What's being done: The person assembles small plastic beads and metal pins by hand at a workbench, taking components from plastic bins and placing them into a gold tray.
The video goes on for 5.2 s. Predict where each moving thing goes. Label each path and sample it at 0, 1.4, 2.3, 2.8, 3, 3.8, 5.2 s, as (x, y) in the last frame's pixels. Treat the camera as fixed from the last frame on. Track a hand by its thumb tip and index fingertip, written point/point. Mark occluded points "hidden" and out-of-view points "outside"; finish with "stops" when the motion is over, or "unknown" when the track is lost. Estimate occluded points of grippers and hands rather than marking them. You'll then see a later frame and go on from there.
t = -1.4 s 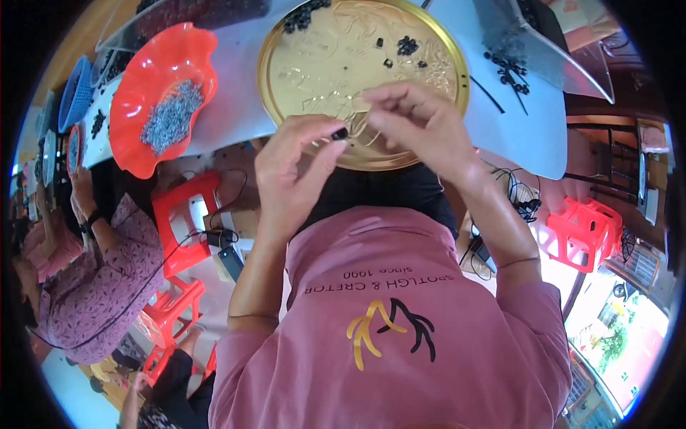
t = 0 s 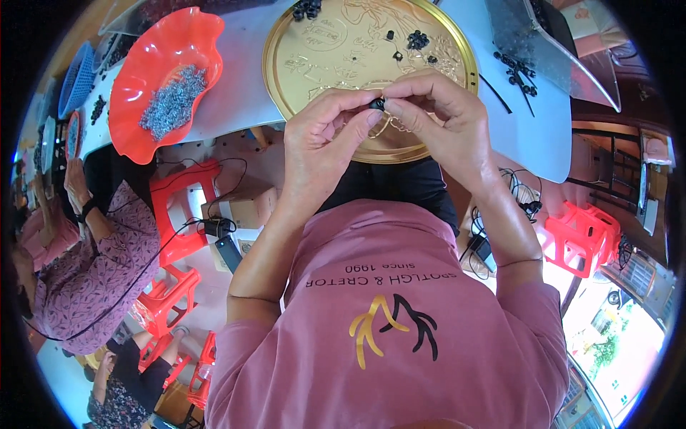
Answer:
round black plastic bead: (377, 104) (377, 95) (377, 94) (373, 97) (375, 98) (381, 101) (390, 125)
small black plastic insert: hidden (392, 73) (407, 80) (395, 92) (389, 98) (388, 105) hidden
left hand: (372, 118)/(373, 95) (374, 108)/(376, 83) (375, 105)/(376, 84) (370, 106)/(371, 85) (373, 106)/(374, 87) (379, 107)/(383, 93) (384, 130)/(391, 111)
right hand: (394, 106)/(389, 91) (400, 75)/(395, 70) (415, 80)/(402, 67) (403, 94)/(391, 82) (396, 98)/(395, 86) (401, 109)/(401, 96) (405, 118)/(386, 127)

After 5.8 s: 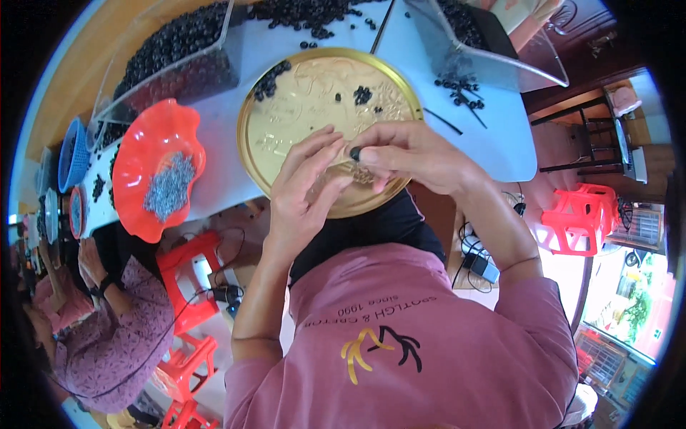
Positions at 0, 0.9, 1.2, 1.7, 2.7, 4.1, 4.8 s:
handful of small metal pins: hidden hidden hidden (153, 159) hidden (310, 156) (310, 156)
left hand: (343, 179)/(345, 147) (175, 169)/(171, 158) (186, 173)/(173, 150) (160, 165)/(160, 155) (286, 140)/(301, 133) (302, 135)/(320, 112) (309, 134)/(306, 129)
right hand: (370, 149)/(356, 152) (378, 111)/(369, 101) (371, 136)/(363, 128) (379, 132)/(372, 125) (379, 116)/(372, 107) (376, 130)/(374, 124) (380, 127)/(376, 120)

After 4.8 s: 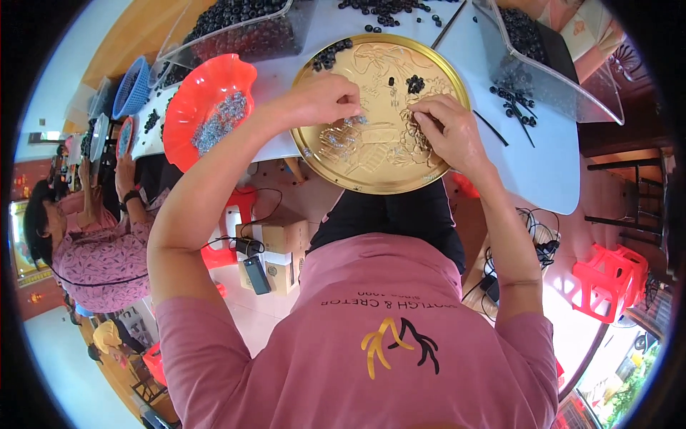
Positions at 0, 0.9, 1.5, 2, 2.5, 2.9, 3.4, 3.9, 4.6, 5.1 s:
left hand: (354, 108)/(352, 104) (427, 51)/(408, 48) (388, 62)/(378, 61) (336, 114)/(331, 106) (334, 143)/(335, 135) (349, 153)/(350, 139) (370, 151)/(371, 139) (363, 155)/(360, 144) (325, 125)/(325, 122) (344, 125)/(346, 115)
right hand: (421, 115)/(418, 109) (424, 116)/(421, 109) (422, 116)/(420, 110) (449, 97)/(442, 91) (437, 126)/(436, 118) (409, 127)/(410, 120) (384, 148)/(382, 141) (379, 149)/(377, 145) (375, 130)/(379, 122) (374, 121)/(379, 118)

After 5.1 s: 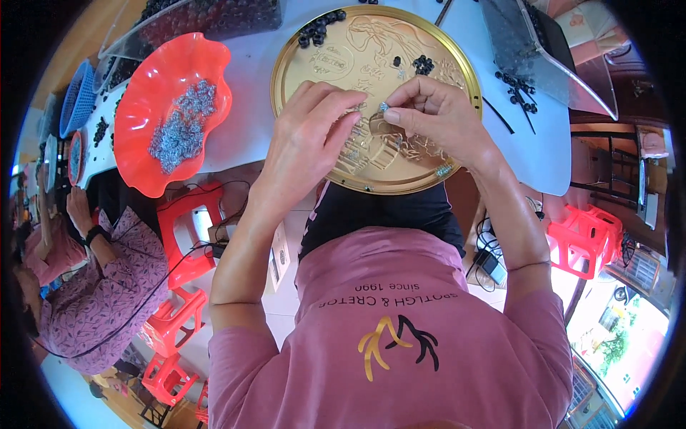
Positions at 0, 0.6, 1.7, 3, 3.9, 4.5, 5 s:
tangled clump of metal pins: (383, 107) (388, 118) (392, 116) (405, 117) (407, 117) (408, 114) (404, 111)
left hand: (353, 117)/(356, 105) (378, 124)/(379, 109) (389, 121)/(384, 109) (400, 126)/(398, 114) (393, 108)/(394, 126) (386, 109)/(383, 118) (401, 121)/(400, 110)
right hand: (391, 112)/(393, 107) (399, 120)/(388, 107) (404, 121)/(395, 96) (419, 117)/(411, 97) (419, 124)/(420, 99) (420, 114)/(413, 94) (413, 113)/(408, 99)

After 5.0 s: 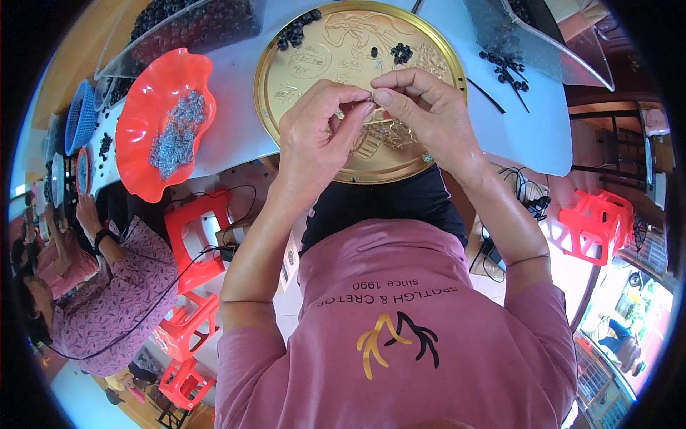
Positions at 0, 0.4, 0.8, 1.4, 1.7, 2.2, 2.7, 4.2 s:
left hand: (370, 107)/(366, 96) (365, 107)/(359, 96) (366, 104)/(363, 91) (341, 119)/(339, 109) (358, 131)/(354, 124) (363, 128)/(362, 118) (372, 123)/(371, 111) (328, 99)/(334, 91)
right hand: (381, 97)/(378, 84) (381, 98)/(374, 80) (382, 102)/(378, 74) (390, 94)/(386, 78) (386, 110)/(383, 98) (395, 109)/(396, 101) (384, 113)/(379, 106) (357, 72)/(343, 57)

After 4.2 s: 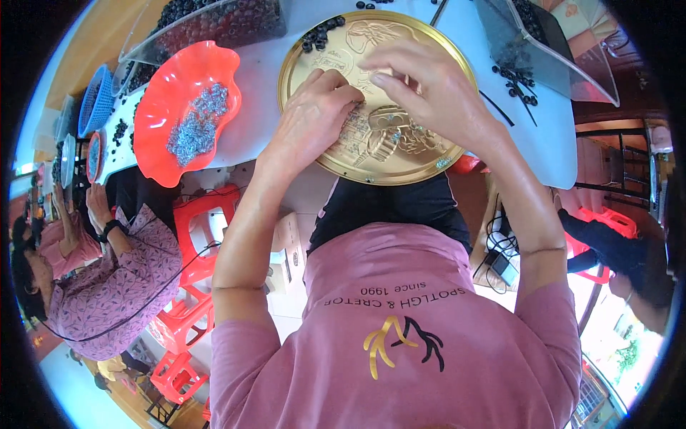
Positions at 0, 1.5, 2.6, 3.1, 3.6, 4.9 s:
small linked metal pins: hidden (374, 90) (365, 83) (368, 92) (364, 89) (393, 98)
left hand: (348, 103)/(354, 96) (365, 93)/(364, 85) (361, 92)/(359, 83) (362, 99)/(364, 84) (355, 88)/(356, 90) (386, 105)/(382, 94)
right hand: (381, 78)/(368, 63) (387, 92)/(381, 85) (373, 79)/(366, 82) (380, 89)/(370, 86) (377, 94)/(373, 80) (410, 93)/(398, 81)

